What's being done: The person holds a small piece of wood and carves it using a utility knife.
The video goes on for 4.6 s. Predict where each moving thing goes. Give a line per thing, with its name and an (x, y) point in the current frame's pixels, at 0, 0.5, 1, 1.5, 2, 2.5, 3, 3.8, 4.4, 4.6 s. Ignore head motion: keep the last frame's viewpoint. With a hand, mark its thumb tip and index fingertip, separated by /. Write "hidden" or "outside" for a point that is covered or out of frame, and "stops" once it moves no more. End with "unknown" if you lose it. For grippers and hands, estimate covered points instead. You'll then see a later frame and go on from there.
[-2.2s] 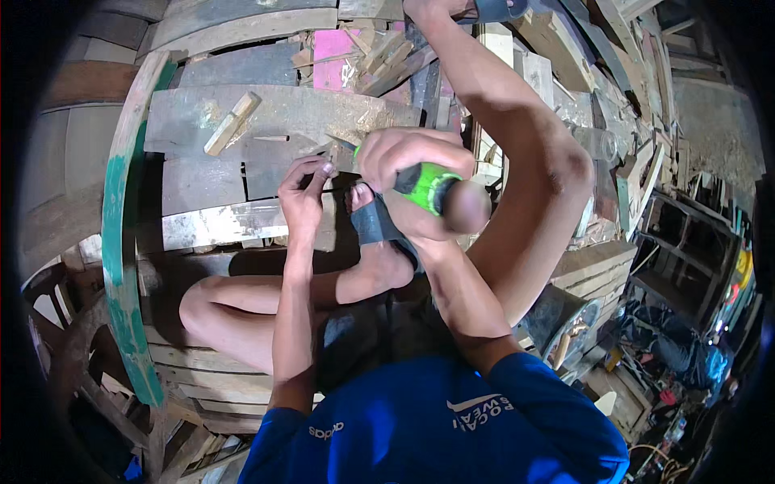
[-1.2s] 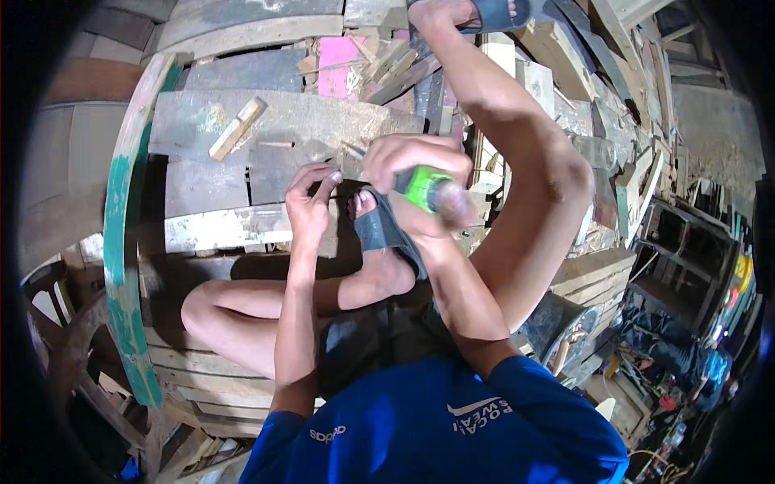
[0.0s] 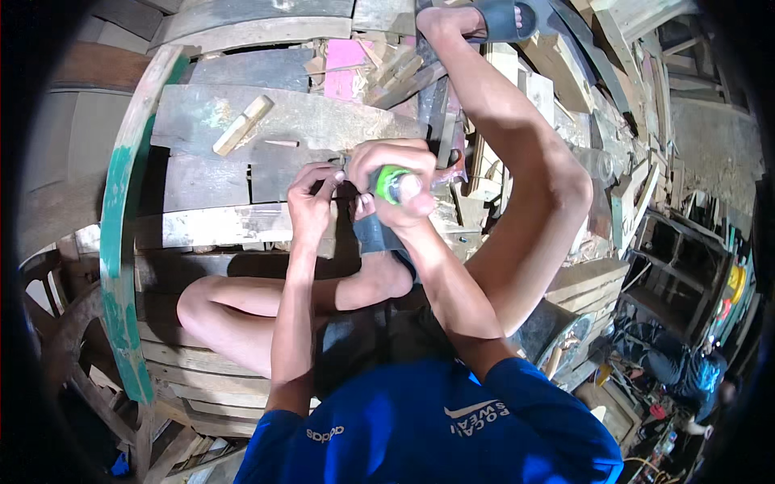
green-handled carving knife: (385, 181) (407, 188) (380, 177) (399, 177) (403, 169) (385, 177) (405, 174) (391, 167) (391, 176) (397, 167)
right hand: (419, 192)/(371, 181) (468, 206)/(388, 196) (401, 184)/(366, 177) (460, 191)/(385, 179) (446, 168)/(387, 166) (409, 176)/(368, 173) (468, 181)/(390, 183) (454, 173)/(380, 176) (449, 195)/(376, 180) (464, 174)/(383, 173)

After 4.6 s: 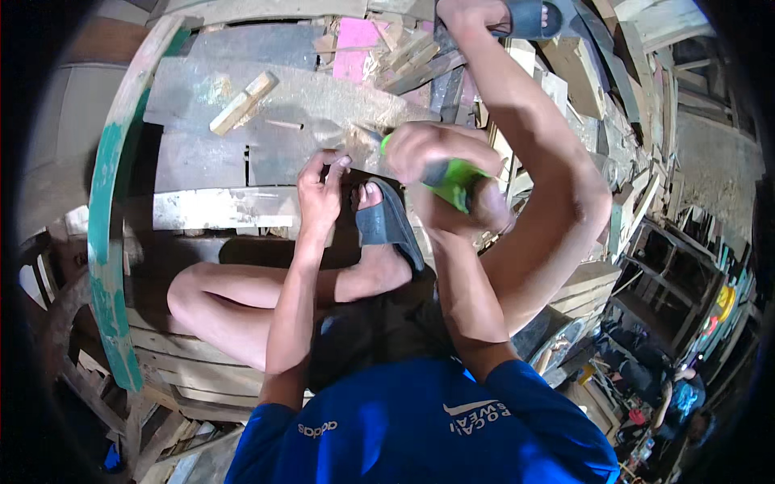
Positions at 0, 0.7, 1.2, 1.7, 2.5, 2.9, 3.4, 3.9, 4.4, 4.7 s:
green-handled carving knife: (426, 168) (438, 176) (400, 170) (433, 175) (412, 162) (430, 182) (405, 159) (388, 167) (433, 173) (427, 178)
right hand: (504, 187)/(404, 171) (500, 199)/(404, 178) (442, 183)/(378, 165) (503, 186)/(404, 169) (486, 182)/(397, 173) (487, 191)/(402, 177) (472, 184)/(401, 160) (436, 175)/(397, 163) (463, 199)/(411, 179) (445, 179)/(381, 147)

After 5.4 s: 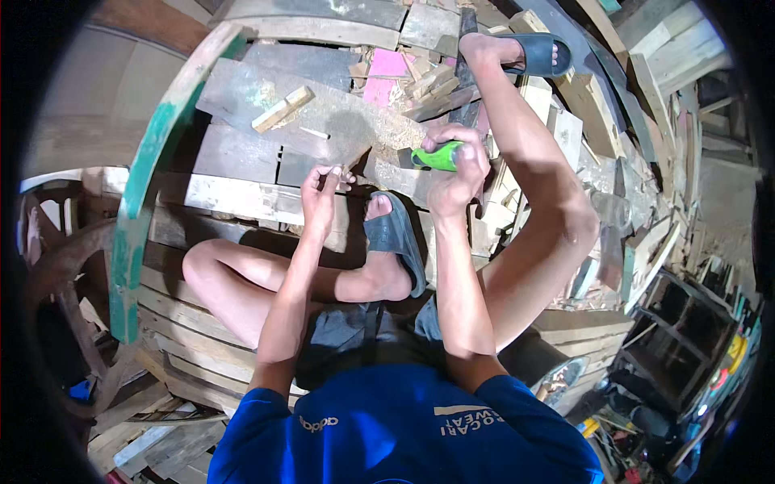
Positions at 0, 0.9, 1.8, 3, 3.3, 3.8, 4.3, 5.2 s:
green-handled carving knife: (434, 157) (449, 160) (445, 154) (422, 183) (451, 191) (443, 190) (403, 179) (418, 186)
small wooden peg: (355, 161) (358, 177) (366, 171) (365, 177) stops
left hand: (337, 169)/(340, 170) (341, 189)/(350, 178) (352, 179)/(354, 173) (358, 182)/(353, 188) (364, 186)/(359, 187) (363, 185)/(359, 190) stops
right hand: (466, 149)/(439, 140) (464, 135)/(443, 144) (438, 130)/(439, 144) (410, 175)/(414, 180) (457, 182)/(455, 194) (448, 185)/(446, 198) (405, 173)/(415, 190) (409, 181)/(414, 197)

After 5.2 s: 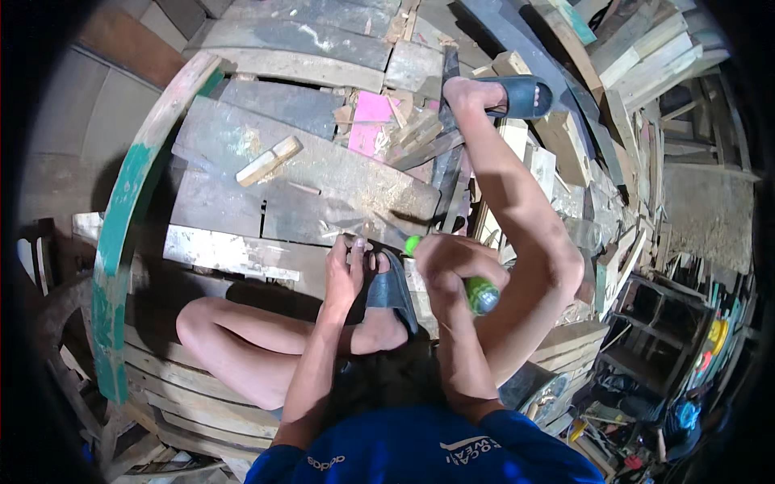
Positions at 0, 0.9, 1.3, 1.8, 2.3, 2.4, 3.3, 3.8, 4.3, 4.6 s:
green-handled carving knife: (442, 266) (416, 258) (421, 249) (432, 259) (450, 240) (448, 238) (460, 228) (442, 221) (439, 223) (455, 225)
small wooden peg: (362, 234) (361, 233) (362, 234) (362, 232) (350, 194) (350, 194) (338, 218) (340, 237) (342, 228) (345, 219)
left hand: (360, 241)/(358, 247) (358, 239)/(357, 247) (361, 238)/(359, 247) (357, 241)/(356, 248) (352, 232)/(348, 230) (353, 229)/(346, 223) (342, 245)/(338, 232) (354, 268)/(345, 251) (348, 248)/(351, 255) (349, 234)/(352, 242)
right hand: (437, 266)/(434, 273) (411, 257)/(416, 264) (414, 248)/(416, 256) (416, 259)/(420, 261) (467, 225)/(464, 240) (468, 222)/(465, 233) (480, 212)/(472, 194) (459, 200)/(443, 193) (464, 204)/(435, 209) (491, 210)/(461, 211)

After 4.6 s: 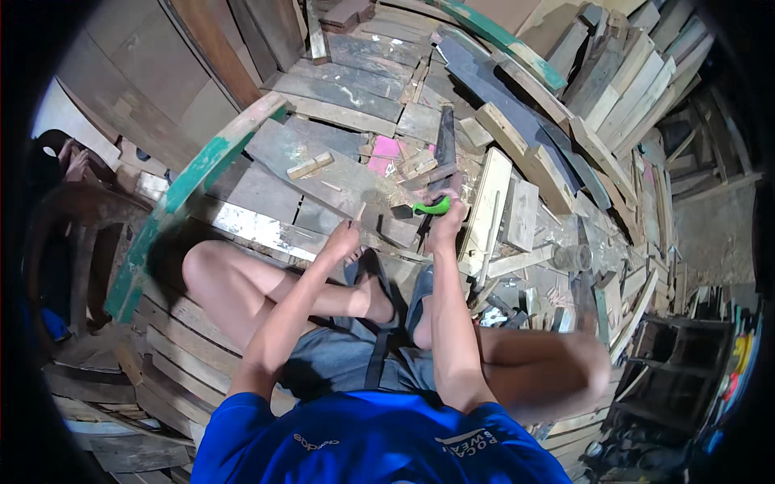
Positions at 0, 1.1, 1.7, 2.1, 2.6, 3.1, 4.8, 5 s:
green-handled carving knife: (429, 208) (401, 194) (412, 199) (409, 195) (410, 195) (414, 191) (416, 205) (423, 205)
small wooden peg: (358, 217) (361, 229) (365, 230) (368, 229) (366, 224) (371, 223) (371, 226) (377, 231)
left hand: (359, 224)/(361, 235) (364, 232)/(355, 234) (364, 233)/(359, 227) (367, 231)/(366, 226) (367, 225)/(366, 224) (372, 227)/(370, 226) (372, 230)/(373, 230) (378, 235)/(378, 233)
right hand: (454, 196)/(433, 199) (408, 177)/(395, 195) (413, 186)/(406, 198) (409, 183)/(402, 195) (431, 182)/(406, 198) (431, 183)/(401, 195) (438, 197)/(412, 207) (445, 197)/(417, 206)

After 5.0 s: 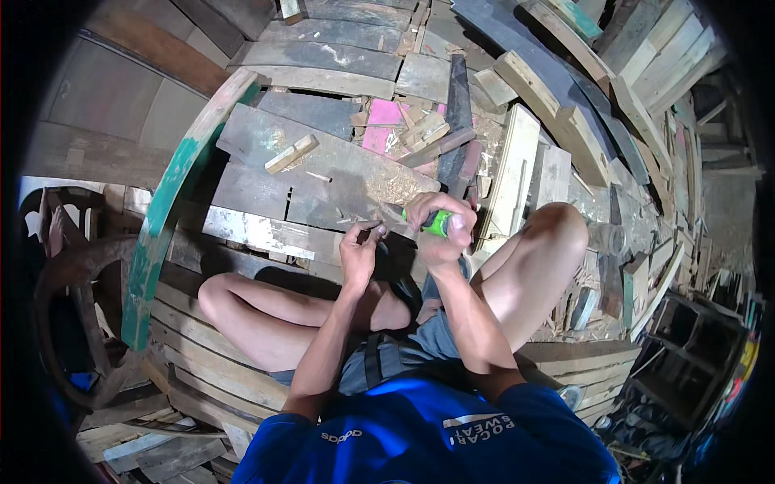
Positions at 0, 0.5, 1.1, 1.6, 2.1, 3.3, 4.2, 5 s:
green-handled carving knife: (427, 220) (412, 238) (410, 229) (392, 224) (404, 223) (410, 219) (416, 194) (422, 224)
right hand: (457, 215)/(420, 217) (436, 246)/(403, 243) (448, 242)/(407, 235) (409, 222)/(396, 231) (411, 215)/(396, 227) (432, 221)/(400, 228) (392, 184)/(401, 191) (395, 220)/(401, 220)

